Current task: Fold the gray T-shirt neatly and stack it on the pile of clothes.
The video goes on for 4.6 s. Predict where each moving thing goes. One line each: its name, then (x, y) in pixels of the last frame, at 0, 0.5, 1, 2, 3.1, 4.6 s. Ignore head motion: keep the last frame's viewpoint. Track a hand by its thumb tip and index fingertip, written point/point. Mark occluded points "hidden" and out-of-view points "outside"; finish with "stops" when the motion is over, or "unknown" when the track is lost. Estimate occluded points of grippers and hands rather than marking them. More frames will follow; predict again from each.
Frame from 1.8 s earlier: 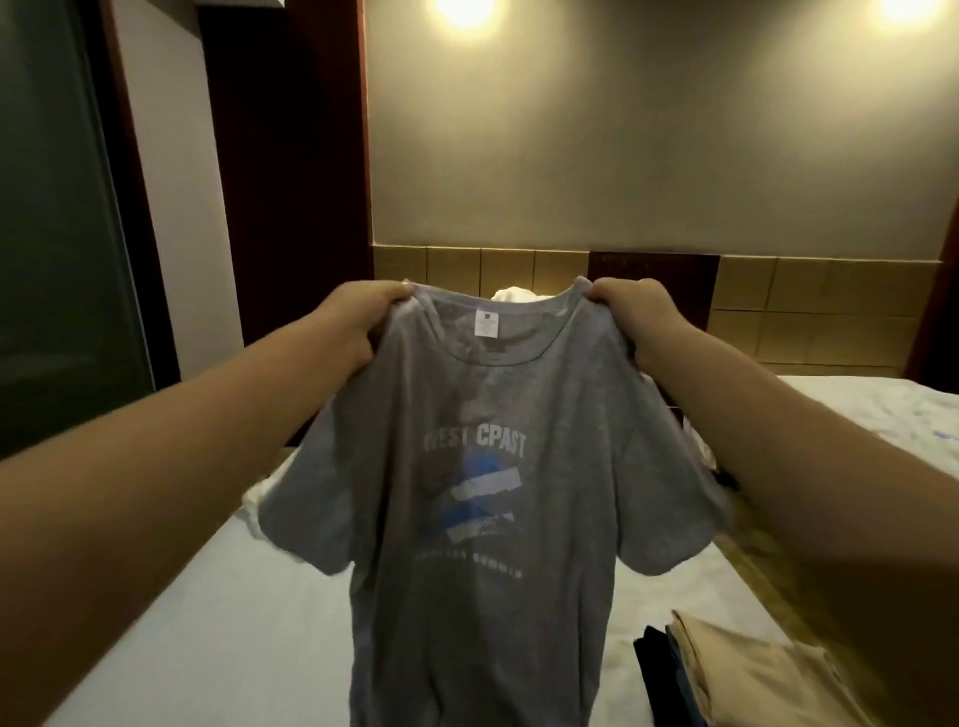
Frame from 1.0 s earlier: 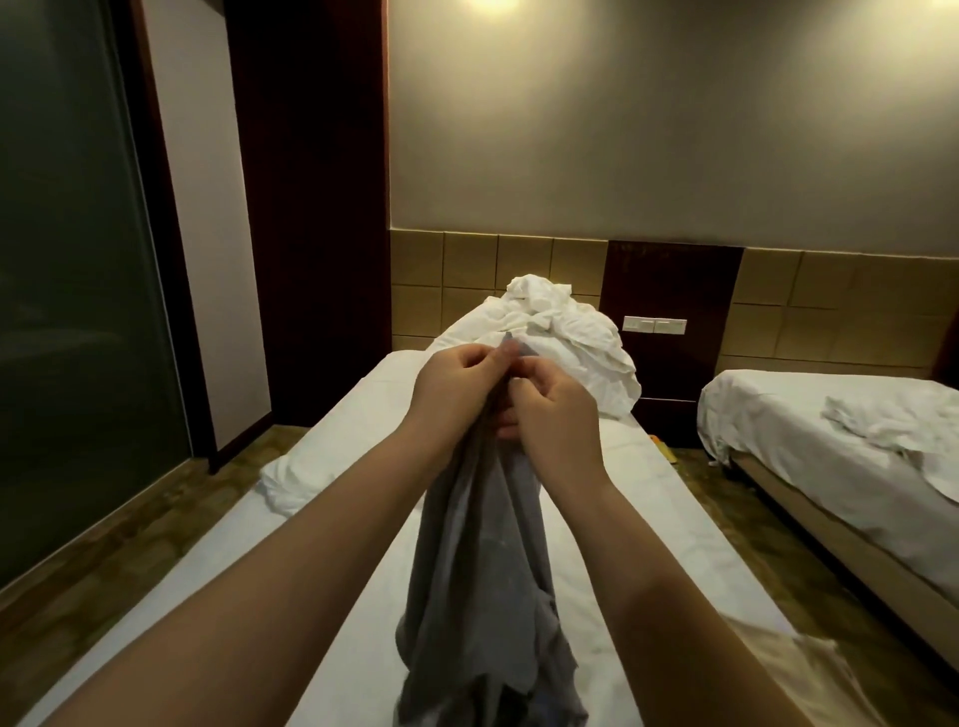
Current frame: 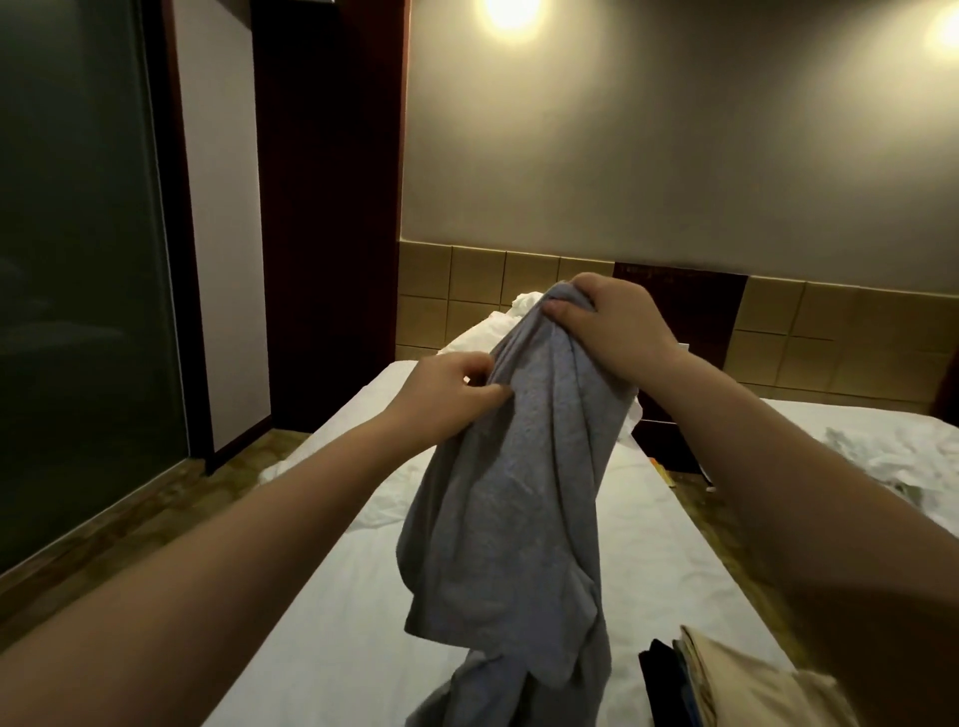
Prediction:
gray T-shirt: (517, 517) (522, 516) (475, 512) (548, 469) (529, 519) (538, 354)
left hand: (509, 378)/(507, 386) (478, 365)/(467, 399) (451, 331)/(450, 343) (435, 307)/(442, 305) (392, 266)/(408, 257) (440, 237)/(448, 239)
right hand: (544, 292)/(554, 301) (584, 297)/(590, 301) (584, 366)/(587, 367) (597, 311)/(589, 321) (630, 312)/(628, 295) (620, 250)/(611, 250)

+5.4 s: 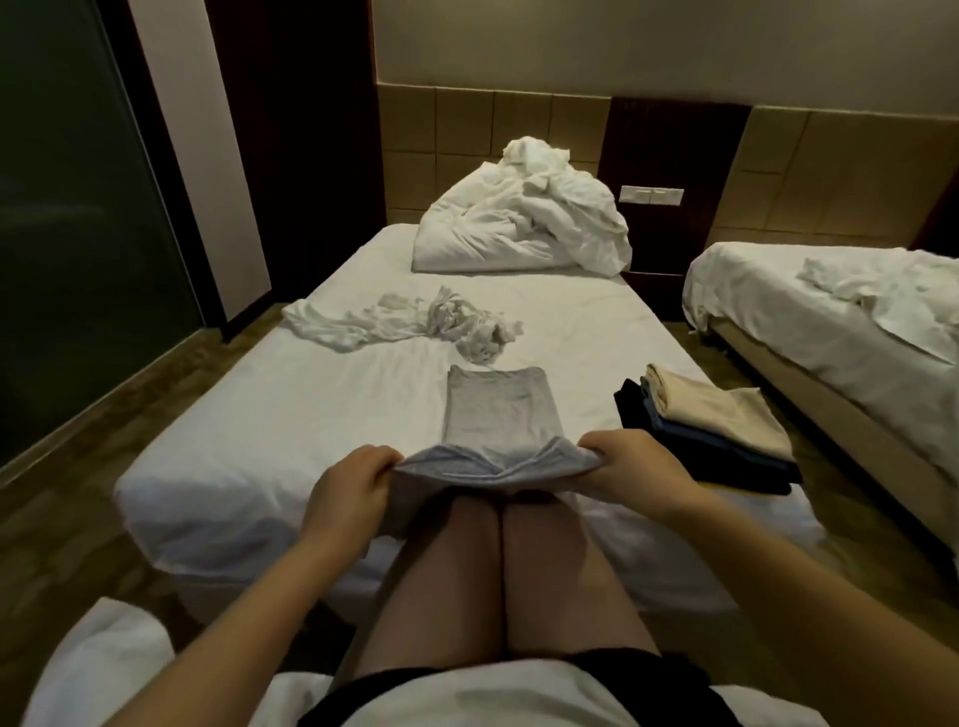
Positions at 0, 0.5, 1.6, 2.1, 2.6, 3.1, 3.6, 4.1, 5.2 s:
gray T-shirt: (499, 427) (500, 499) (499, 489) (505, 491) (501, 480) (504, 472) (509, 417) (502, 435) (505, 436)
left hand: (390, 472)/(401, 467) (402, 578)/(419, 584) (440, 535)/(382, 492) (432, 576)/(461, 520) (437, 578)/(463, 559) (429, 549)/(464, 541) (464, 419)/(469, 418) (462, 378)/(470, 379) (480, 411)/(463, 400)
right hand: (556, 480)/(597, 479) (586, 618)/(566, 590) (544, 622)/(552, 612) (545, 629)/(552, 619) (557, 609)/(555, 579) (595, 563)/(586, 558) (580, 411)/(581, 409) (535, 371)/(538, 375) (534, 385)/(536, 383)

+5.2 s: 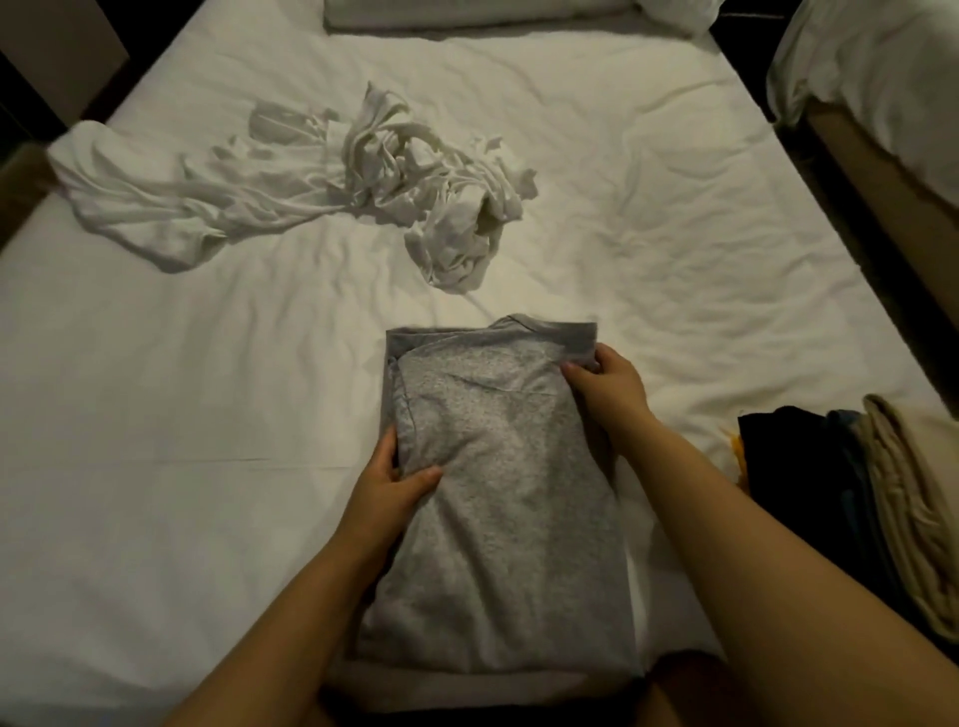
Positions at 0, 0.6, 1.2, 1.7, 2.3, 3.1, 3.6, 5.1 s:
gray T-shirt: (502, 495) (494, 481) (497, 536) (502, 553) (504, 531) (518, 577) (503, 529) (722, 481)
left hand: (449, 467)/(417, 409) (415, 577)/(375, 552) (369, 688)/(358, 708) outside/(380, 645) (355, 661)/(351, 633) (378, 517)/(379, 525) (396, 451)/(384, 470) (648, 541)/(590, 363)
right hand: (563, 360)/(564, 348) (580, 552)/(595, 540) (618, 678)/outside outside/(633, 661) (651, 667)/(649, 676) (656, 526)/(678, 583) (596, 451)/(605, 459) (872, 533)/outside

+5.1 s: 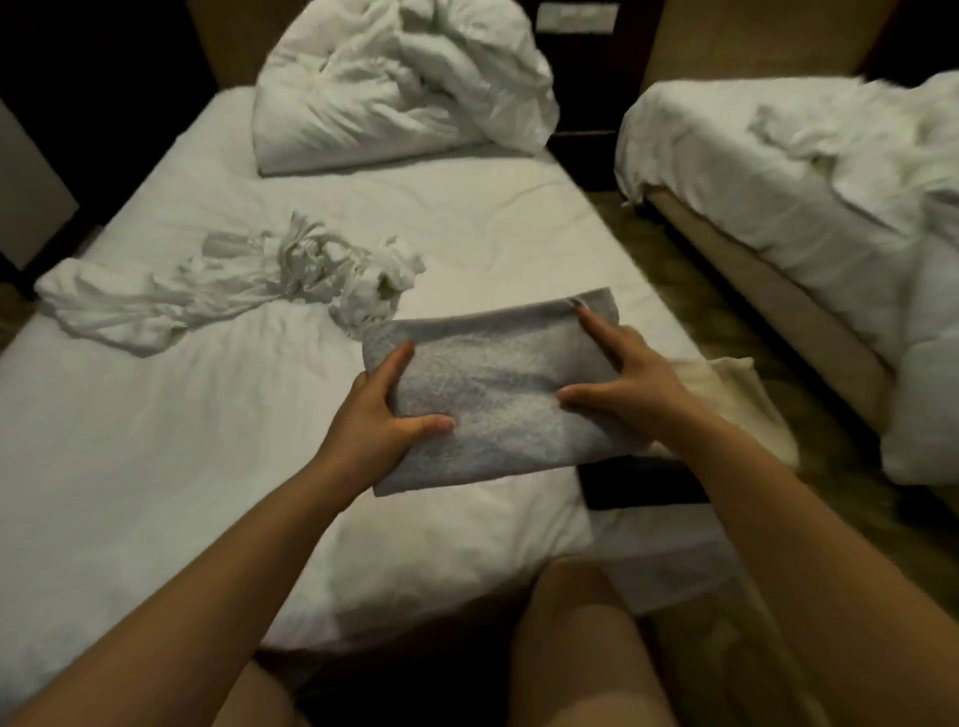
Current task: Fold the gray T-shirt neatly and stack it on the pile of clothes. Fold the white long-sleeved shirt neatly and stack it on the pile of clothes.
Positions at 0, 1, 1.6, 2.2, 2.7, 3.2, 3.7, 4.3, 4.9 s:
gray T-shirt: (502, 393) (688, 393) (667, 398) stops
white long-sleeved shirt: (357, 277) (357, 277) (357, 277) (357, 277) (357, 277) (357, 277) (344, 273) (328, 306) (422, 324)
left hand: (448, 415)/(410, 334) (680, 381)/(629, 326) (664, 403)/(619, 360) (643, 373)/(611, 309) (388, 389)/(350, 335) (321, 368)/(298, 338) (309, 351)/(293, 327) (302, 356)/(274, 317) (310, 137)/(325, 166)
right hand: (557, 392)/(580, 300) (731, 399)/(743, 342) (666, 393)/(673, 360) (671, 356)/(703, 289) (453, 387)/(484, 313) (352, 361)/(370, 329) (362, 316)/(364, 306) (359, 240)/(364, 262) outside

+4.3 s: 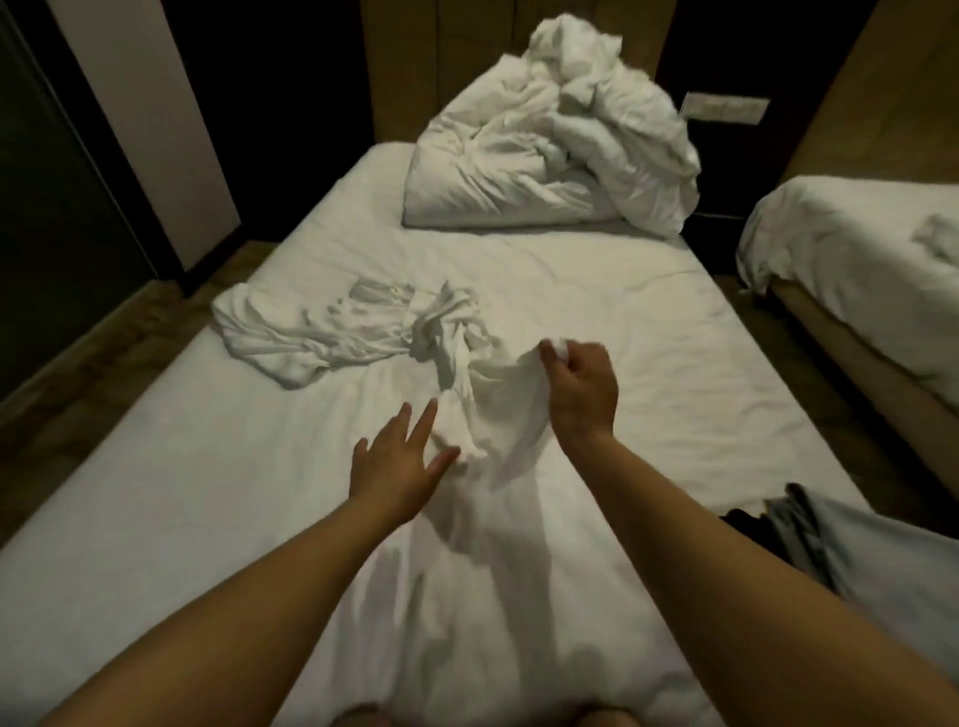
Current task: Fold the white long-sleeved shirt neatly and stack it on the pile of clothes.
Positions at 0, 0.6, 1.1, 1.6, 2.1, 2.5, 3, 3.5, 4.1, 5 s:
white long-sleeved shirt: (491, 397) (673, 503) (624, 541) (567, 601) (609, 679) (561, 671) (591, 642) (622, 663) outside (603, 618)
left hand: (454, 442)/(431, 393) (641, 314)/(612, 323) (463, 157)/(497, 222) (554, 365)/(530, 375) (519, 408)/(536, 425) (462, 406)/(482, 430) (358, 255)/(394, 276) unknown
right hand: (544, 342)/(542, 363) outside outside (729, 287)/(715, 304) (723, 512)/(718, 480) (759, 481)/(759, 511) (897, 409)/(848, 362) unknown

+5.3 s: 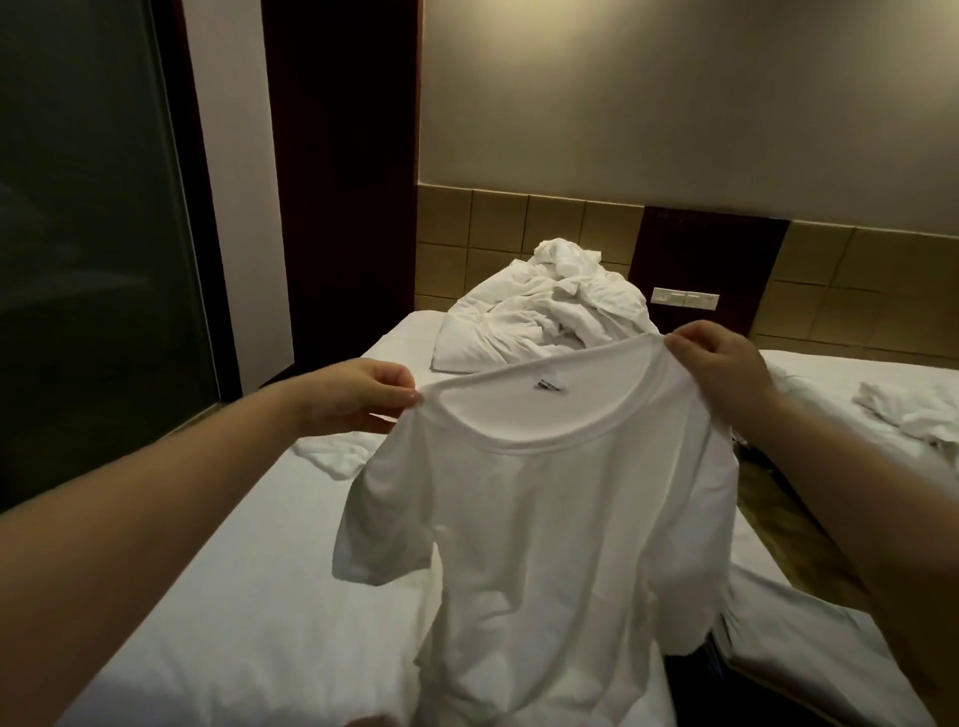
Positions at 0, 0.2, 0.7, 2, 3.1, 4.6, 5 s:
white long-sleeved shirt: (547, 547) (542, 544) (563, 436) (540, 384) (526, 385) (569, 416) (561, 541)
left hand: (430, 401)/(421, 408) (442, 367)/(436, 381) (437, 212)/(442, 219) (407, 87)/(423, 115) (420, 112)/(425, 135) (473, 207)/(483, 225) (556, 331)/(566, 338)
right hand: (663, 335)/(657, 339) (663, 326)/(655, 338) (751, 164)/(758, 190) (762, 138)/(759, 168) (742, 241)/(720, 244) (699, 243)/(696, 254) (571, 335)/(570, 349)

